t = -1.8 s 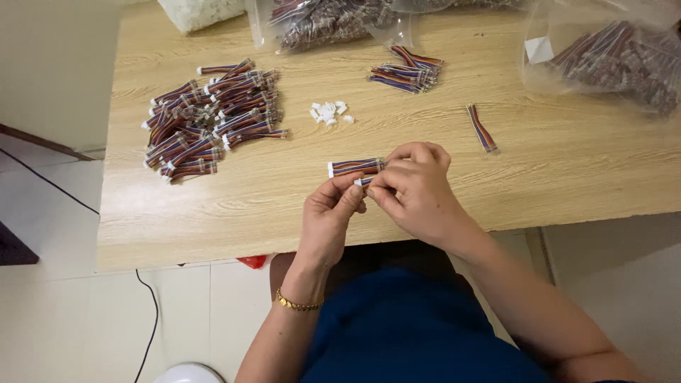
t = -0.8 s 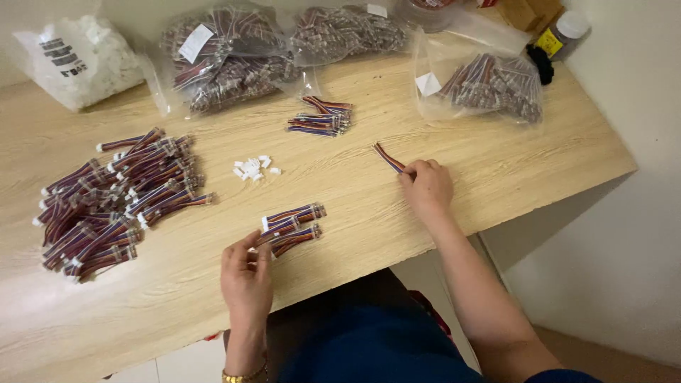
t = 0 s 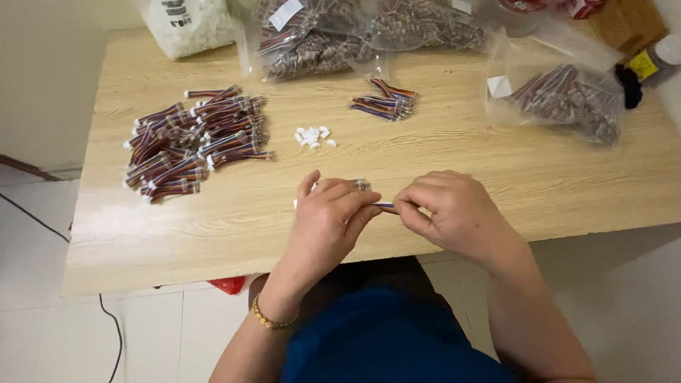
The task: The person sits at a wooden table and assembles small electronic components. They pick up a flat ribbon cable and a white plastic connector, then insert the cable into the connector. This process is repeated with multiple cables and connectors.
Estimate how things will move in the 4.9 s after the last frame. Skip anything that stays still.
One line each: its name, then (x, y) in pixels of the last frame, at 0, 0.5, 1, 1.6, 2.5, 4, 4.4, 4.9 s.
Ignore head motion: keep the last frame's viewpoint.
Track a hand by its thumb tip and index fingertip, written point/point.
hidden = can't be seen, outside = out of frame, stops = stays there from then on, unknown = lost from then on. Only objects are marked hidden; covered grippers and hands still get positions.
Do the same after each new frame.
multicolored flat ribbon cable: (386, 207) (374, 208) (372, 213) (384, 208) (367, 221) (378, 197) (382, 170) (385, 161)
left hand: (380, 209)/(378, 198) (368, 210)/(374, 211) (372, 217)/(376, 221) (365, 219)/(369, 229) (358, 223)/(362, 219) (341, 187)/(347, 179) (335, 148)/(334, 143) (334, 150)/(332, 154)
right hand: (394, 204)/(404, 211) (383, 195)/(380, 186) (384, 197)/(376, 190) (405, 190)/(399, 185) (376, 214)/(385, 214) (369, 198)/(367, 203) (374, 182)/(374, 187) (375, 175)/(375, 181)

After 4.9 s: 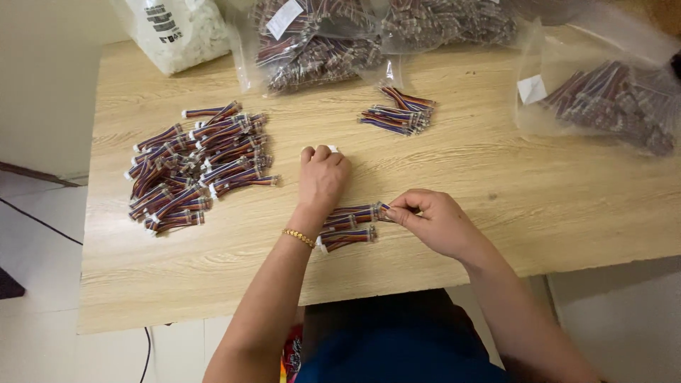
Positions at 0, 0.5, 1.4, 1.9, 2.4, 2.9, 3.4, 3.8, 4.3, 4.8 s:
multicolored flat ribbon cable: (400, 215) (392, 234) (378, 273) (381, 273) (384, 275) (386, 272) (386, 268) (383, 268) (386, 264) (389, 265)
small white plastic connector: hidden (348, 204) (350, 255) (349, 259) (350, 260) (353, 256) (354, 256) (351, 256) (354, 254) (356, 253)
left hand: (343, 166)/(342, 170) (351, 214)/(351, 196) (342, 258)/(349, 240) (340, 259)/(349, 241) (343, 261)/(348, 242) (345, 258)/(348, 240) (347, 257)/(351, 240) stops
right hand: (389, 211)/(389, 217) (382, 236)/(383, 239) (368, 275)/(372, 281) (369, 276)/(374, 279) (372, 279)/(375, 283) (372, 277)/(377, 280) (375, 274)/(379, 277) (370, 271)/(377, 277) (372, 265)/(377, 268) (373, 264)/(382, 269)

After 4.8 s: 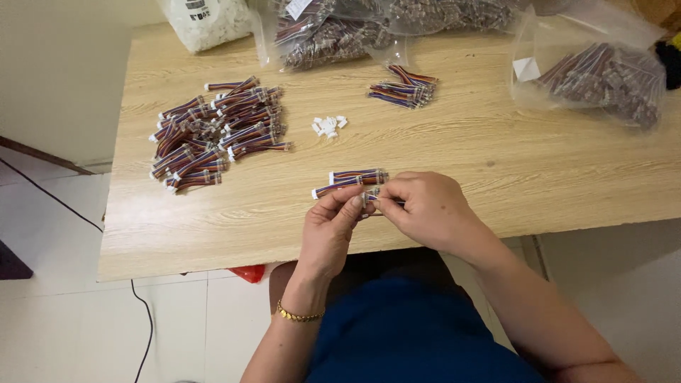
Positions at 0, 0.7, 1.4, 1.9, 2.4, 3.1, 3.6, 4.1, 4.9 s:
multicolored flat ribbon cable: (394, 202) (392, 199) (394, 197) (394, 198) (393, 197) (390, 198) (392, 199) (396, 212) (394, 220)
small white plastic connector: (364, 199) (364, 197) (366, 195) (364, 195) (364, 195) (362, 194) (362, 195) (368, 210) (365, 214)
left hand: (359, 199)/(361, 186) (360, 197)/(362, 186) (363, 196)/(366, 184) (361, 196)/(367, 185) (361, 195)/(368, 188) (361, 195)/(370, 187) (361, 195)/(368, 189) (366, 210)/(373, 201) (363, 215)/(369, 205)
right hand: (379, 201)/(387, 207) (384, 197)/(382, 201) (381, 192)/(384, 197) (380, 191)/(380, 195) (382, 191)/(383, 194) (379, 189)/(381, 196) (375, 195)/(384, 198) (381, 216)/(389, 216) (385, 222)/(383, 226)

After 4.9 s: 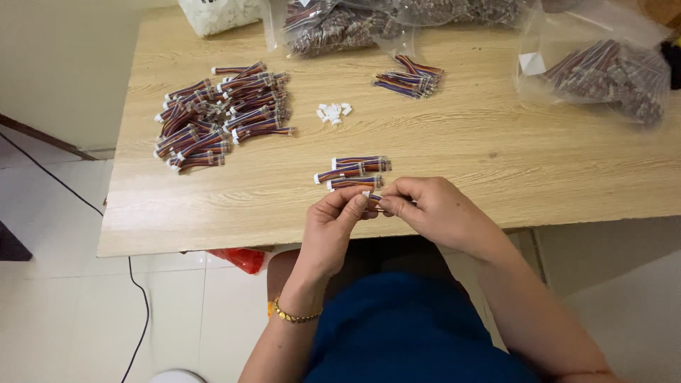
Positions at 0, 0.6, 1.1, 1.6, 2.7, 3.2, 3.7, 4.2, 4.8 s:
left hand: (363, 196)/(370, 187) (373, 200)/(377, 190) (372, 198)/(378, 191) (368, 193)/(375, 186) (366, 192)/(373, 185) (371, 196)/(378, 190) (375, 197)/(381, 196) (370, 193)/(378, 195) (360, 190)/(368, 192)
right hand: (385, 202)/(383, 206) (388, 196)/(387, 201) (390, 202)/(388, 201) (384, 195)/(384, 196) (401, 200)/(402, 201) (394, 199)/(396, 202) (390, 201)/(396, 205) (396, 196)/(389, 190) (411, 195)/(405, 184)

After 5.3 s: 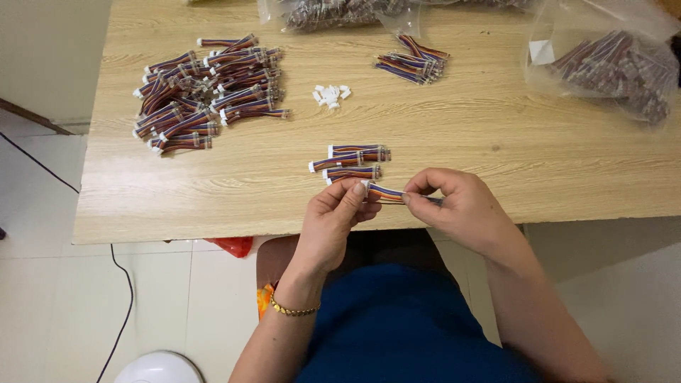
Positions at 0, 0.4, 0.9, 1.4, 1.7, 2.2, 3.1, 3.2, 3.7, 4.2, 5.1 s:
multicolored flat ribbon cable: (402, 197) (402, 198) (398, 201) (400, 202) (399, 202) (400, 200) (399, 196) (399, 198) (399, 200) (396, 194) (391, 172)
small white plastic connector: (365, 188) (368, 189) (369, 190) (373, 191) (373, 191) (374, 192) (374, 190) (372, 191) (374, 193) (368, 186) (352, 161)
left hand: (360, 186)/(369, 186) (366, 187)/(373, 188) (368, 188)/(375, 187) (372, 191)/(378, 191) (375, 192)/(379, 191) (374, 191)/(379, 190) (371, 189)/(376, 186) (371, 189)/(376, 185) (370, 194)/(375, 189) (367, 185)/(371, 183) (357, 174)/(362, 175)
right hand: (408, 198)/(405, 196) (401, 200)/(402, 200) (397, 202)/(396, 202) (396, 203)/(394, 203) (389, 199)/(391, 201) (392, 198)/(394, 207) (392, 194)/(389, 198) (390, 195)/(387, 198) (387, 194)/(391, 203) (382, 190)/(383, 199) (395, 169)/(393, 164)

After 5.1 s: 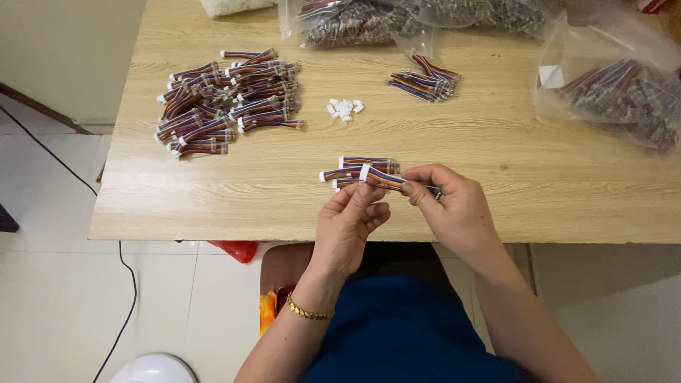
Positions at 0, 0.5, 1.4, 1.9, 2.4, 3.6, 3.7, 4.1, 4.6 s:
multicolored flat ribbon cable: (401, 184) (400, 189) (394, 199) (401, 201) (403, 202) (401, 202) (401, 202) (401, 201) (398, 193)
small white plastic connector: (364, 172) (369, 177) (362, 192) (370, 196) (372, 198) (371, 197) (371, 198) (372, 198) (368, 191)
right hand: (406, 182)/(404, 177) (391, 189)/(390, 181) (380, 213)/(386, 218) (389, 207)/(396, 213) (391, 207)/(398, 215) (391, 206)/(397, 215) (389, 207)/(396, 215) (390, 206)/(397, 214) (387, 199)/(391, 206)

